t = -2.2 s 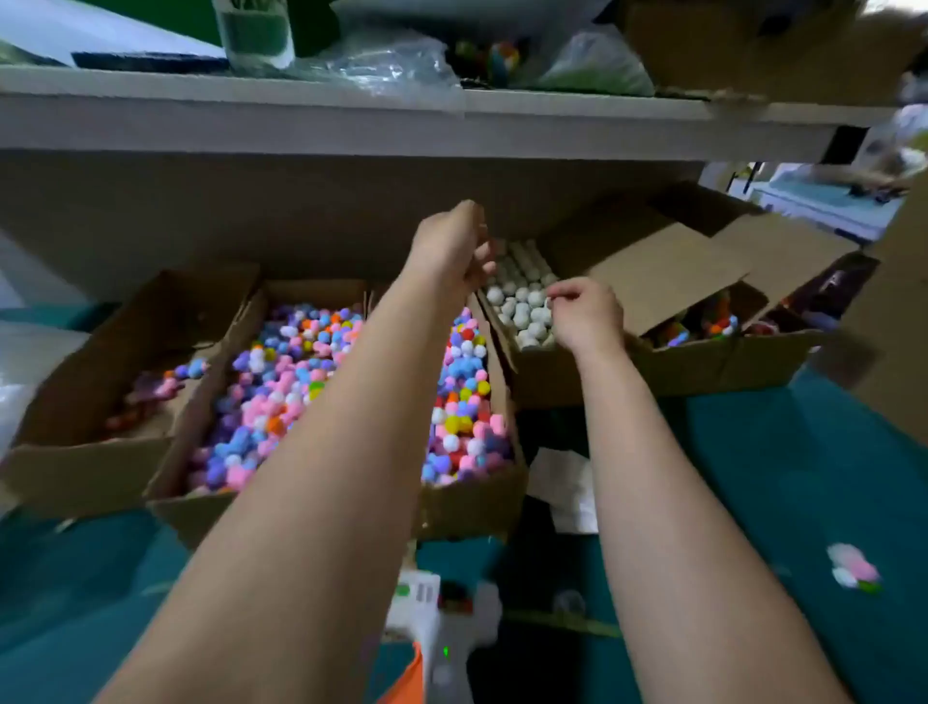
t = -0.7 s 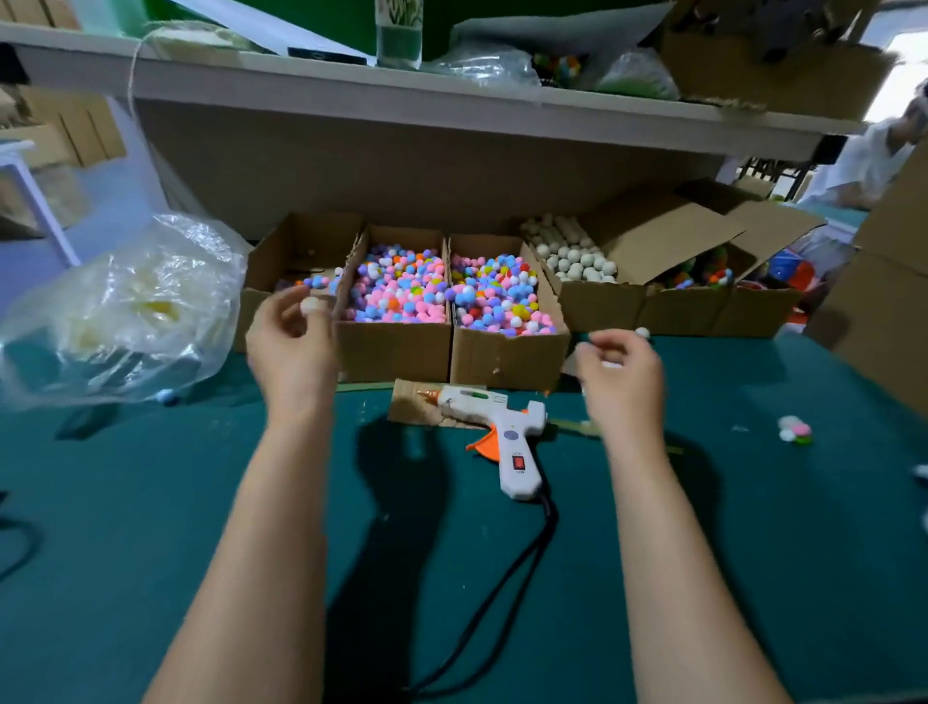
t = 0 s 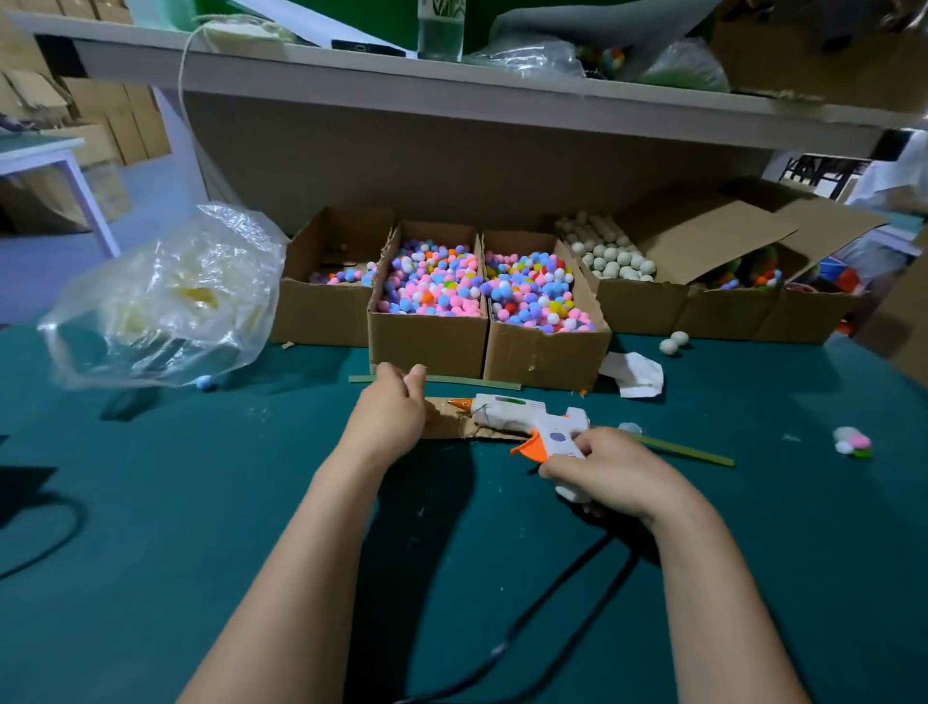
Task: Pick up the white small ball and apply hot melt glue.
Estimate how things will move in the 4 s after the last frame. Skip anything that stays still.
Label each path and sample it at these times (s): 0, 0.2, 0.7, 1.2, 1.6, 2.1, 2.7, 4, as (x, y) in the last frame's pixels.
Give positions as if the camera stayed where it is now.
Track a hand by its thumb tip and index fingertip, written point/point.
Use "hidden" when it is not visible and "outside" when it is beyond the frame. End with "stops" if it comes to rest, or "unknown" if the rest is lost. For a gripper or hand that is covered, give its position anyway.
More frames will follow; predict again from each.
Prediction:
white and orange hot glue gun: (551, 431) (554, 394) (592, 311) (554, 355) (547, 357) stops
off-white small ball: (401, 321) (415, 328) (446, 343) (429, 359) (433, 358) stops
left hand: (415, 362)/(410, 383) (422, 364)/(411, 384) (442, 336)/(453, 337) (428, 354)/(434, 342) (428, 359)/(436, 352) stops
right hand: (540, 466)/(565, 474) (552, 431)/(570, 443) (568, 323)/(548, 323) (530, 377)/(512, 401) (524, 372)/(511, 405) (521, 367)/(509, 411) (524, 367)/(515, 414) (526, 365)/(521, 406)

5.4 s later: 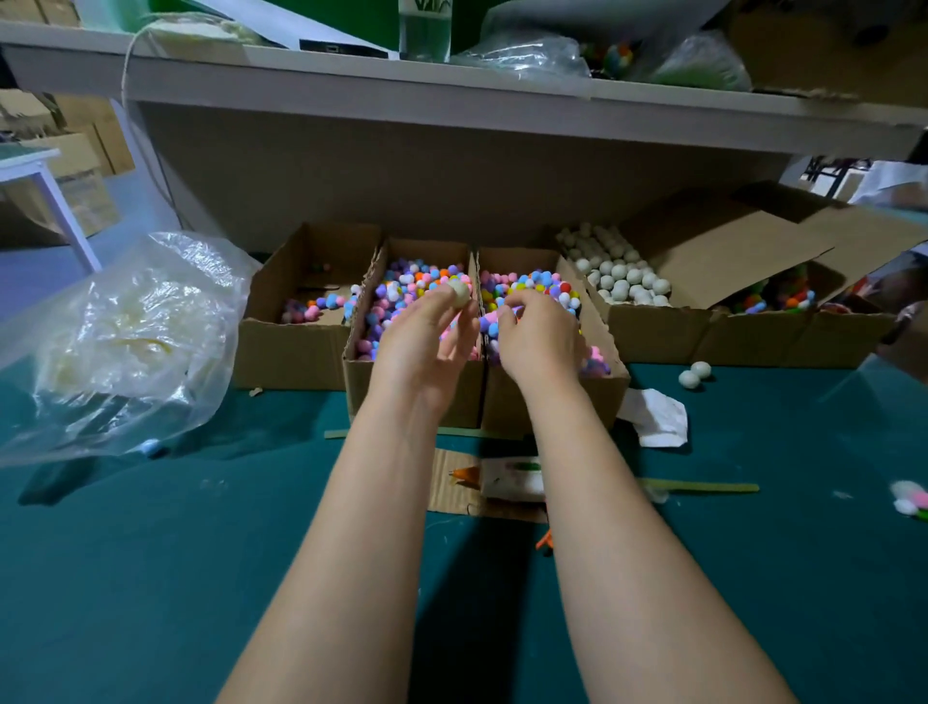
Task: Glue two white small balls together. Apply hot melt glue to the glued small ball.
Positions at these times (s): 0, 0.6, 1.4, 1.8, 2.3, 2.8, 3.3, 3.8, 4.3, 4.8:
white and orange hot glue gun: (534, 482) (534, 482) (534, 482) (534, 482) (534, 482) (534, 482) (573, 499) (608, 413) (570, 407) (546, 414)
off-white small ball: (458, 292) (461, 346) (479, 412) (479, 420) (481, 424) (435, 407) (407, 433) (400, 431) (396, 421) (391, 410)
small white pom-pom: hidden hidden (499, 407) (497, 418) (498, 417) (455, 401) (424, 426) (416, 425) (400, 414) (391, 423)
flat cardboard scrap: (476, 491) (476, 491) (476, 491) (476, 491) (476, 491) (476, 491) (471, 498) (470, 484) (436, 497) (438, 504)
left hand: (462, 291)/(467, 287) (460, 345)/(464, 339) (475, 409)/(476, 400) (480, 415)/(479, 406) (481, 418)/(483, 414) (431, 398)/(431, 390) (401, 422)/(421, 435) (393, 428)/(414, 443) (377, 406)/(385, 422) (366, 405)/(379, 430)
right hand: (510, 302)/(511, 295) (547, 304)/(539, 293) (506, 402)/(499, 393) (502, 409)/(493, 398) (502, 411)/(498, 407) (515, 416)/(513, 396) (551, 545)/(599, 518) (587, 448)/(590, 461) (536, 427)/(547, 430) (508, 437)/(523, 440)

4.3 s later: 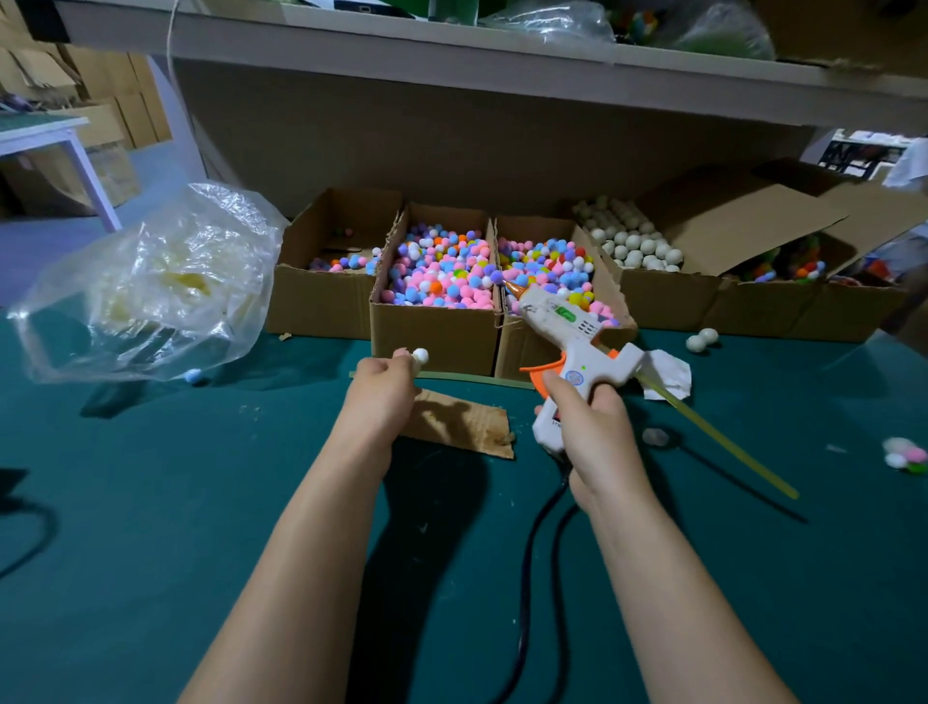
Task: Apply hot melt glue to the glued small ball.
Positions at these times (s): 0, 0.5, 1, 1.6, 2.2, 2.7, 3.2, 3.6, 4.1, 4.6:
white and orange hot glue gun: (580, 351) (557, 358) (574, 334) (568, 358) stops
off-white small ball: (417, 360) (413, 349) (410, 338) (425, 332) (431, 331) stops
small white pom-pom: (420, 356) (412, 363) (413, 322) (427, 316) (436, 315) stops
left hand: (400, 346)/(406, 362) (390, 344)/(400, 370) (397, 330)/(407, 332) (421, 334)/(425, 325) (428, 334)/(429, 323) (428, 335)/(431, 326) (429, 332)/(430, 322) (438, 334)/(439, 324) (435, 336)/(435, 327) (430, 332)/(431, 321)
right hand: (547, 369)/(557, 374) (521, 378)/(534, 381) (535, 364)/(547, 353) (548, 373)/(520, 403) (540, 364)/(521, 405) stops

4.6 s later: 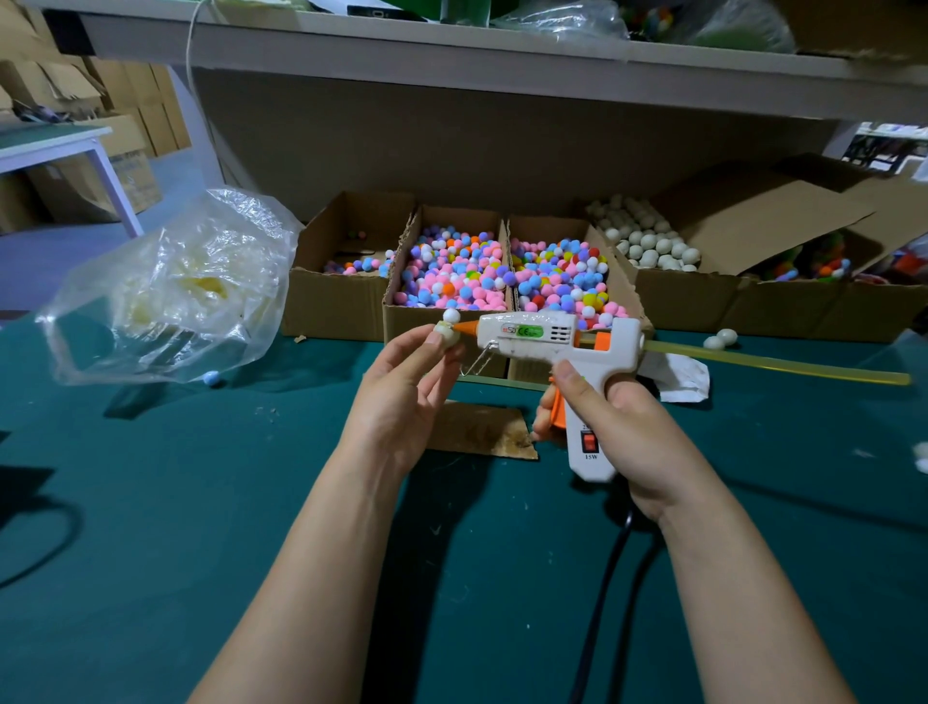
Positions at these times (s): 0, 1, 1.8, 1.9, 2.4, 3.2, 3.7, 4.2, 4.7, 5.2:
right hand: (559, 363)/(540, 405) (554, 361)/(541, 404) (550, 362)/(540, 405) (551, 361)/(540, 405) (555, 363)/(538, 402) (552, 361)/(541, 404) (553, 360)/(542, 404) (558, 361)/(543, 404) (552, 362)/(541, 404) (566, 356)/(533, 371)

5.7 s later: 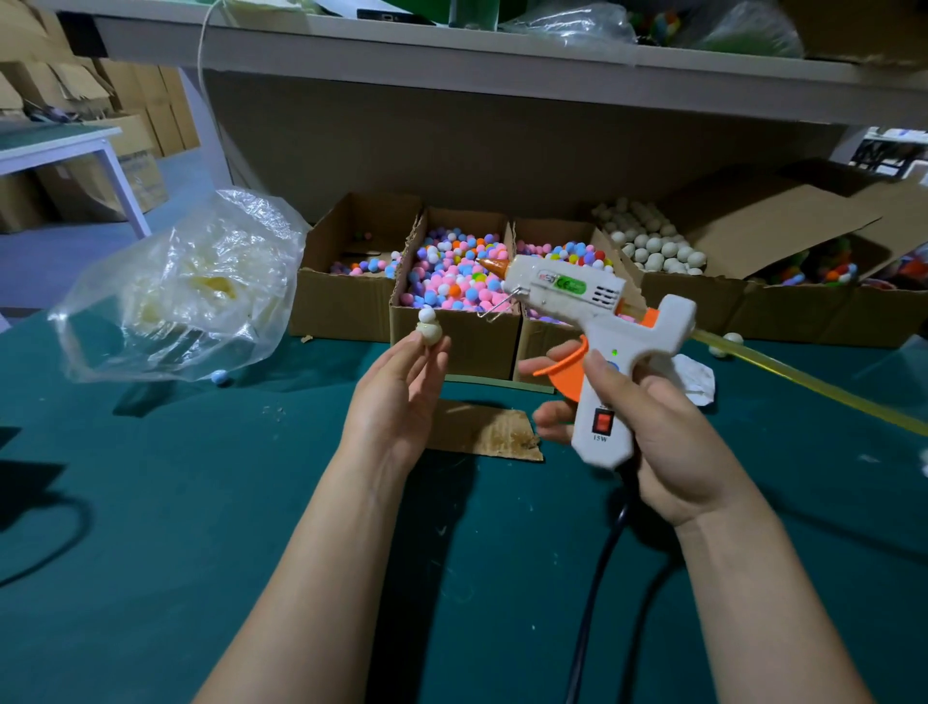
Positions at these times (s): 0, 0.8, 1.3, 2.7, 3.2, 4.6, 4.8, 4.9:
white and orange hot glue gun: (616, 328) (576, 362) (579, 362) (580, 362) (578, 364) (584, 362) stops
small white pom-pom: (426, 315) (442, 310) stops
right hand: (581, 358)/(548, 356) (539, 370)/(523, 421) (541, 368)/(528, 419) (544, 372)/(517, 407) (542, 373)/(522, 398) (546, 368)/(535, 413) (546, 364)/(538, 415) (542, 361)/(539, 414)

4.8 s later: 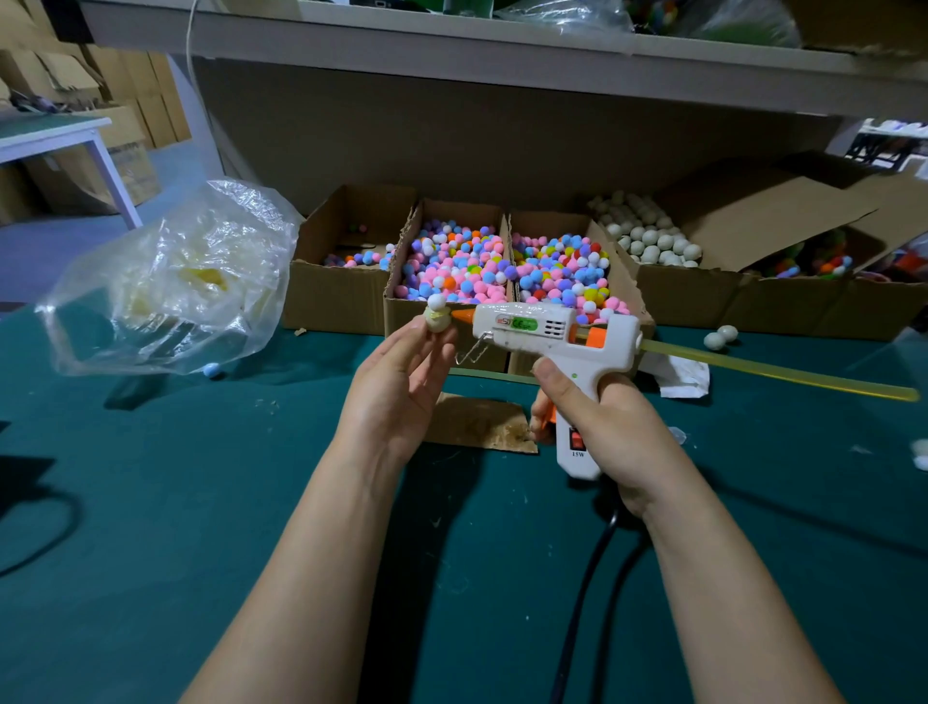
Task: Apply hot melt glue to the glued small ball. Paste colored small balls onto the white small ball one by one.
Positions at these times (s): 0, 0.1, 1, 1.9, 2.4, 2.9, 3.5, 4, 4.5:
white and orange hot glue gun: (580, 353) (580, 353) (554, 429) stops
off-white small ball: (436, 318) (438, 318) (443, 289) (486, 284) (504, 333) (507, 343) (459, 317) (443, 315) (449, 321)
small white pom-pom: (436, 302) (438, 302) (443, 272) (483, 269) (508, 319) (513, 330) (459, 303) (439, 299) (446, 306)
small pink pom-pom: hidden hidden hidden (528, 264) (525, 326) (526, 337) (475, 305) (457, 299) (462, 306)
left hand: (431, 321)/(440, 313) (434, 321)/(440, 313) (436, 293)/(445, 290) (482, 290)/(498, 285) (495, 333)/(511, 322) (496, 342)/(510, 337) (455, 326)/(467, 311) (440, 316)/(449, 309) (448, 325)/(455, 319)
right hand: (541, 356)/(533, 407) (537, 353)/(534, 405) (551, 395)/(598, 430) (528, 257)/(531, 244) (529, 321)/(530, 319) (531, 329)/(526, 327) (584, 328)/(584, 333) (621, 339)/(601, 371) (540, 304)/(543, 304)

